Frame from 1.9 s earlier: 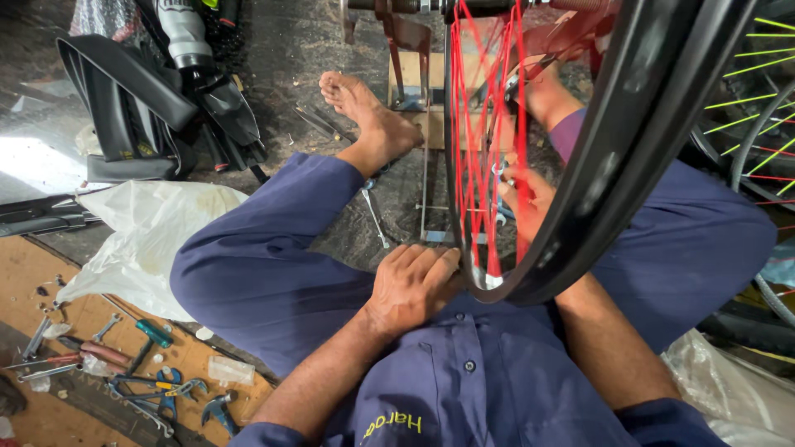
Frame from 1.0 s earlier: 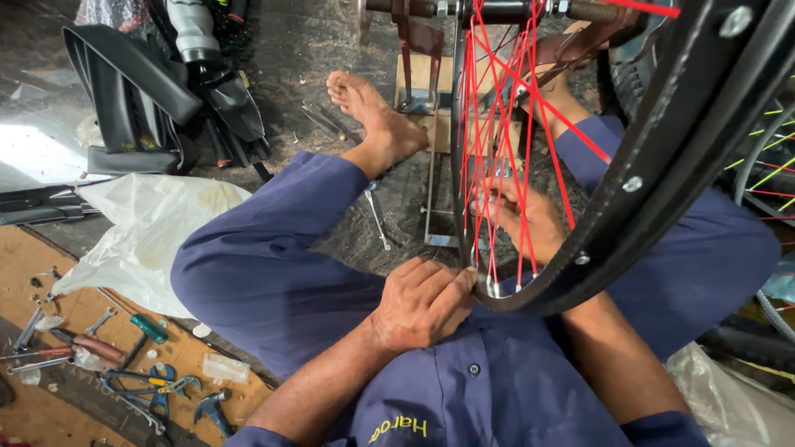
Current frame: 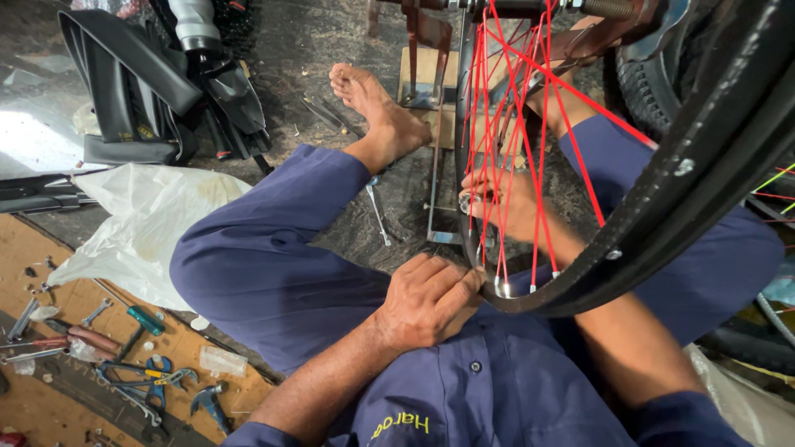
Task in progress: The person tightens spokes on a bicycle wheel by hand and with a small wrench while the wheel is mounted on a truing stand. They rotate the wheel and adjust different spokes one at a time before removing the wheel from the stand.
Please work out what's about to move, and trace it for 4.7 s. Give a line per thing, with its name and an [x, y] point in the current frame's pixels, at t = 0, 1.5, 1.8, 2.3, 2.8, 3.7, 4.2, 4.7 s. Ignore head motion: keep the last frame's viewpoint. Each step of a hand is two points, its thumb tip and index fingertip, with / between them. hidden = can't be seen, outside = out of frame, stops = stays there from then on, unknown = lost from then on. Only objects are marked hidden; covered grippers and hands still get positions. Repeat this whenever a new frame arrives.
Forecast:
black bicycle wheel with red spokes: [578, 130] [580, 129] [582, 127] [575, 121] [575, 128] [578, 110] [578, 110] [590, 105]
small round spoke wrench: [468, 200] [470, 193] [471, 193] [528, 162] [517, 180] [487, 206] stops
left hand: [475, 303]/[481, 271] [476, 300]/[485, 271] [478, 304]/[486, 271] [493, 305]/[492, 278] [438, 237]/[433, 229] [431, 211]/[422, 203] [432, 213]/[423, 203] [503, 118]/[480, 69]
right hand: [472, 204]/[472, 178] [469, 200]/[471, 175] [472, 206]/[473, 183] [523, 166]/[530, 153] [521, 177]/[526, 167] [492, 190]/[495, 194] [490, 192]/[491, 194] [487, 189]/[487, 189]

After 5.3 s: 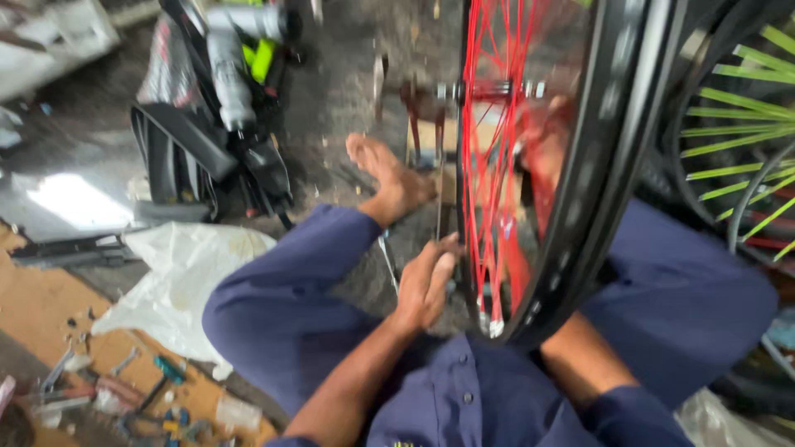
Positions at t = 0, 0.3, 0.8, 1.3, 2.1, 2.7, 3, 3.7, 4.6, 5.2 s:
black bicycle wheel with red spokes: [540, 143] [548, 102] [548, 102] [548, 102] [550, 144] [551, 160] [551, 160] [540, 101] [556, 115] [556, 115]
small round spoke wrench: [500, 262] [510, 267] [528, 275] [505, 261] [497, 265] [489, 269] [490, 270] hidden hidden hidden
truing stand clamp knob: [379, 87] [379, 87] [379, 87] [379, 87] [379, 87] [379, 87] [379, 87] [379, 87] [422, 98] [422, 94]
left hand: [452, 260]/[458, 248] [441, 263]/[439, 253] [436, 245]/[435, 238] [435, 239]/[435, 231] unknown
right hand: [476, 248]/[473, 246] [487, 239]/[481, 236] [507, 256]/[504, 253] [508, 252]/[503, 252] [473, 290]/[479, 246] [481, 271]/[484, 243] [483, 273]/[480, 237] [593, 57]/[614, 43] [581, 51]/[589, 25] [581, 89]/[592, 78]

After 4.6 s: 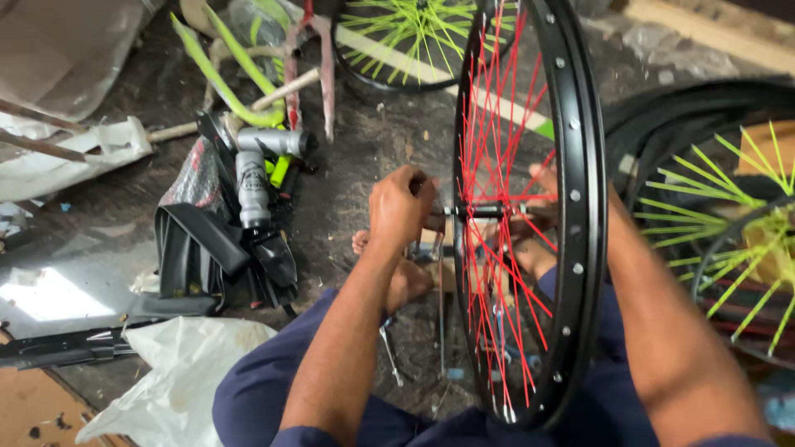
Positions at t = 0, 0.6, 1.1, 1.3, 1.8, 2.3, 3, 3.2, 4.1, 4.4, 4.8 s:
truing stand clamp knob: [414, 199] [414, 195] [416, 204] [413, 204] [412, 197] [411, 193] [414, 182] [416, 177] [407, 188] [411, 195] [420, 208]
left hand: [433, 185]/[423, 184] [433, 180]/[423, 180] [435, 186]/[426, 184] [434, 184]/[424, 185] [433, 181]/[422, 182] [431, 181]/[423, 179] [436, 172]/[426, 172] [437, 169]/[428, 167] [433, 174]/[418, 172] [450, 174]/[436, 153] [584, 370]/[537, 274]
right hand: [532, 171]/[535, 154] [535, 196]/[542, 189] [522, 217]/[524, 202] [533, 183]/[536, 172] [514, 188]/[522, 178] [514, 213]/[529, 202] [567, 255]/[579, 239] [662, 277]/[691, 249] [565, 219]/[559, 193] [586, 209]/[565, 192] [577, 206]/[554, 199]

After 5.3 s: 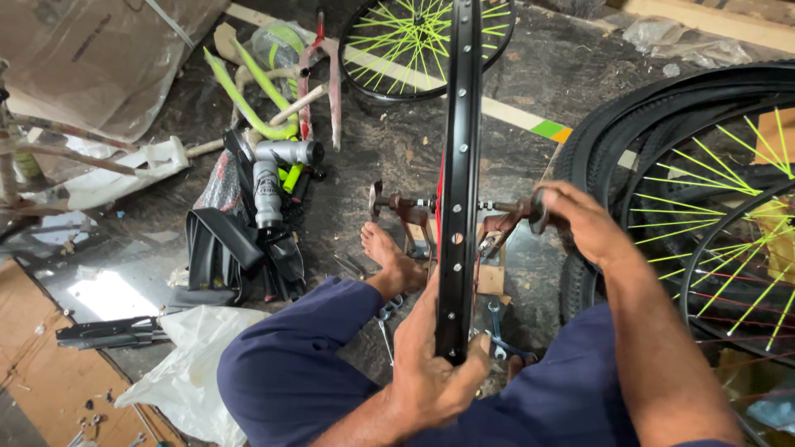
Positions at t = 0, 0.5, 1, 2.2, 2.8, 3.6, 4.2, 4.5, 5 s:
black bicycle wheel with red spokes: [457, 192] [444, 192] [450, 199] [452, 185] [447, 142] outside outside [452, 80] [452, 80]
truing stand clamp knob: [539, 210] [536, 213] [540, 215] [548, 215] [560, 210] [550, 217] stops
left hand: [479, 337]/[457, 265] [468, 339]/[446, 278] [471, 344]/[449, 283] [431, 325]/[417, 268] [420, 325]/[390, 265] outside [384, 54]/[377, 59] [378, 54]/[367, 52] [413, 99]/[407, 80]
right hand: [558, 195]/[543, 182] [550, 200]/[539, 183] [554, 198]/[538, 182] [540, 207]/[527, 194] [564, 188]/[538, 192] [541, 271]/[548, 239] [544, 383]/[544, 352] [560, 350]/[555, 311] [603, 251]/[631, 224]

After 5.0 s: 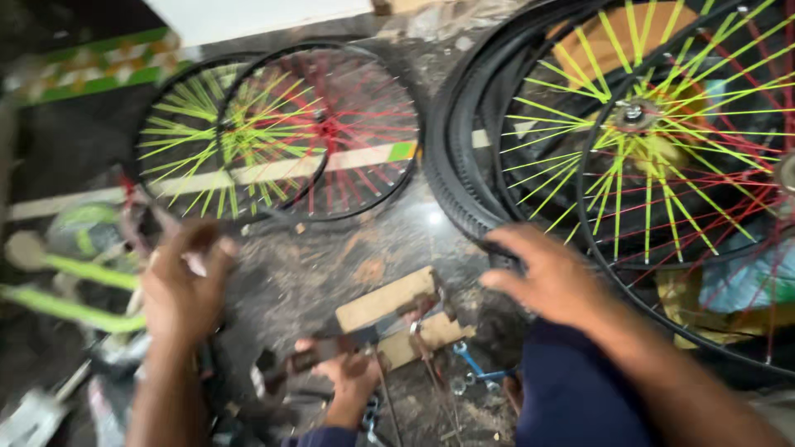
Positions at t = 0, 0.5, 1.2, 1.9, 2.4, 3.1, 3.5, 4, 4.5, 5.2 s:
black red-spoked wheel with sprocket: [745, 168] [712, 134] [722, 246] [608, 98] [476, 239] [384, 324] [365, 310] [361, 300] [341, 329] [332, 313]
truing stand clamp knob: [265, 372] [265, 372] [265, 372] [265, 372] [265, 372] [253, 329] [268, 324] [264, 318] [249, 327] [264, 322]
left hand: [220, 248]/[201, 231] [324, 350]/[311, 337] outside/[301, 435] [494, 323]/[469, 289] [353, 351]/[370, 327] [267, 343]/[222, 315] [258, 342]/[252, 310] [228, 323]/[238, 310] [223, 336]/[227, 303] [243, 316]/[259, 304]
right hand: [492, 278]/[498, 235] [661, 167]/[758, 120] [578, 247]/[577, 198] [498, 360]/[451, 310] [513, 269]/[438, 229] [393, 305]/[383, 296] [375, 312]/[368, 304] [366, 303]/[359, 309] [349, 310]/[351, 292] [363, 315]/[359, 300]

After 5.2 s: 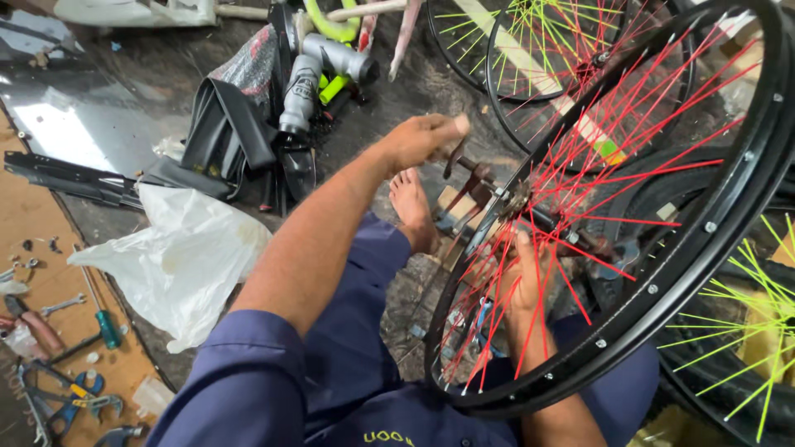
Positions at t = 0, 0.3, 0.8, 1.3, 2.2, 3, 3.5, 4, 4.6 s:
black red-spoked wheel with sprocket: [571, 217] [576, 214] [572, 214] [576, 220] [570, 212] [572, 210] [550, 224] [565, 216] [525, 211]
truing stand clamp knob: [617, 257] [617, 257] [617, 257] [617, 257] [617, 257] [617, 257] [617, 257] [604, 259] [591, 261]
left hand: [458, 134]/[453, 138] [465, 127]/[458, 135] [458, 143]/[468, 119] [451, 155]/[460, 136] [453, 118]/[442, 129] [483, 119]/[463, 109] [562, 209]/[558, 141] [538, 197]/[521, 171] [520, 206]/[531, 176]
right hand: [523, 236]/[528, 224] [525, 235]/[515, 227] [528, 233]/[527, 220] [529, 234]/[519, 226] [527, 233]/[514, 227] [531, 222]/[531, 217] [526, 220]/[518, 209] [552, 266]/[572, 244] [641, 261]/[626, 243]

